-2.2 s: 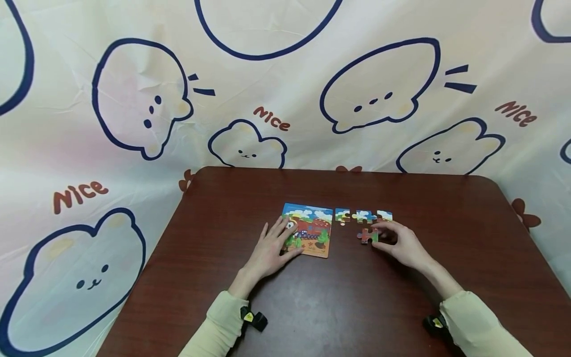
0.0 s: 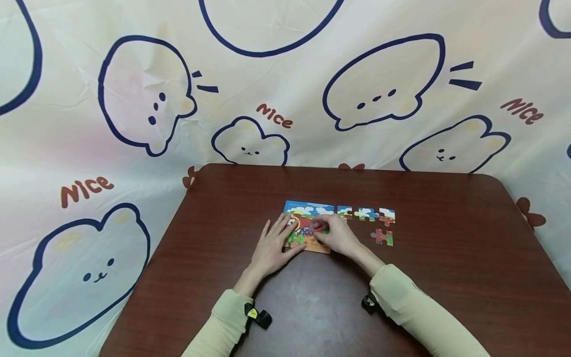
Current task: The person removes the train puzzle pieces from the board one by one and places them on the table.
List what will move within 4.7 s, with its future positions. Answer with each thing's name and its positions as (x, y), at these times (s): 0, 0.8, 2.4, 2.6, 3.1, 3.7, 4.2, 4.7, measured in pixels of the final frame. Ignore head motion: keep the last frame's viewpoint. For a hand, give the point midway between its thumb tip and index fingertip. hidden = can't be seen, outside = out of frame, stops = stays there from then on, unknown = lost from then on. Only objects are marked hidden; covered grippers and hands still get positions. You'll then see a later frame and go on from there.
red puzzle piece with blue train wheels: (309, 227) (309, 227) (307, 227) (308, 227) (325, 229) (357, 233) (361, 234) (362, 231)
right hand: (306, 226) (305, 228) (304, 225) (305, 224) (326, 225) (355, 231) (361, 233) (347, 220)

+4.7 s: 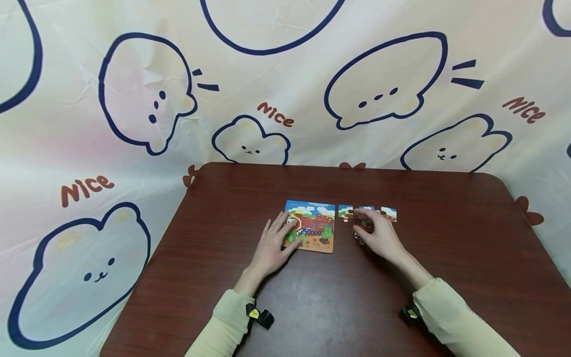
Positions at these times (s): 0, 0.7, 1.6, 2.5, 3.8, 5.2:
puzzle piece with train face: (294, 222) (294, 222) (294, 222) (295, 223) (296, 220) (341, 230)
right hand: (348, 219) (305, 220) (301, 218) (300, 222) (292, 220) (339, 230)

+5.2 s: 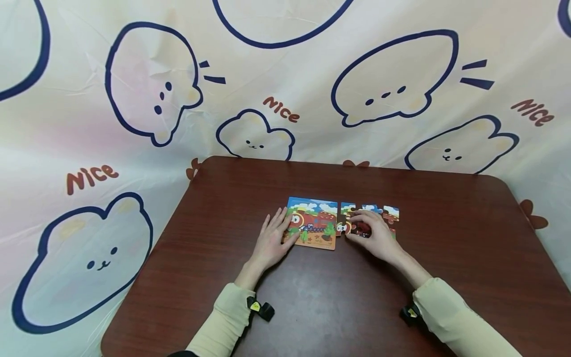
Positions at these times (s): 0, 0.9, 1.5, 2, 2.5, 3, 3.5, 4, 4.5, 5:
corner puzzle piece with cactus and rock: (327, 237) (327, 237) (327, 237) (327, 237) (325, 235) (324, 234) (322, 233) (345, 232) (376, 242) (389, 252)
left hand: (291, 224) (288, 222) (304, 235) stops
right hand: (341, 228) (346, 228) (323, 234) (318, 234) (315, 236) (314, 236) (313, 232) (341, 231) (373, 242) (387, 253)

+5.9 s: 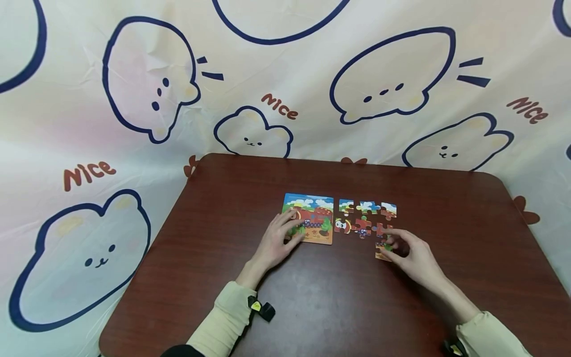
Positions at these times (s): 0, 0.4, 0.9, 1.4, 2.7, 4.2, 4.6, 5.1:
orange and green edge puzzle piece: (309, 235) (309, 235) (309, 235) (309, 235) (307, 240) (303, 238) (307, 237) (337, 240)
right hand: (376, 242) (336, 235) (317, 234) (313, 231) (305, 234) (296, 236) (302, 235) (334, 239)

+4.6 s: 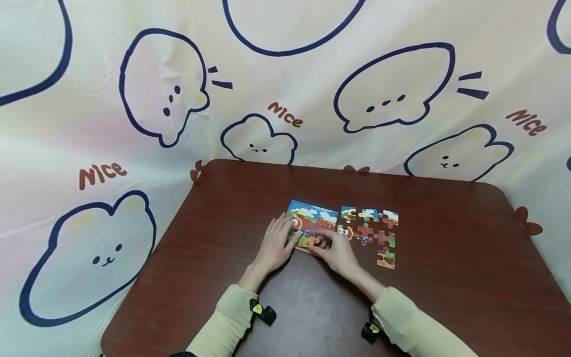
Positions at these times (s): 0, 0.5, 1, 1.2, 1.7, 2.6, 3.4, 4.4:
orange and green edge puzzle piece: (310, 241) (339, 245) (357, 252) (359, 255) stops
right hand: (305, 240) (336, 245) (356, 250) (358, 253) (360, 254) (342, 239) (332, 238) (302, 237)

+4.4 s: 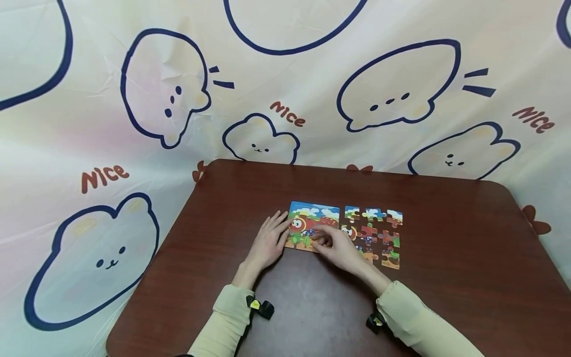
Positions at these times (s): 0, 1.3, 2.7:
corner puzzle piece with green plants: (294, 241) (297, 241) (335, 241)
right hand: (305, 237) (296, 238) (333, 239)

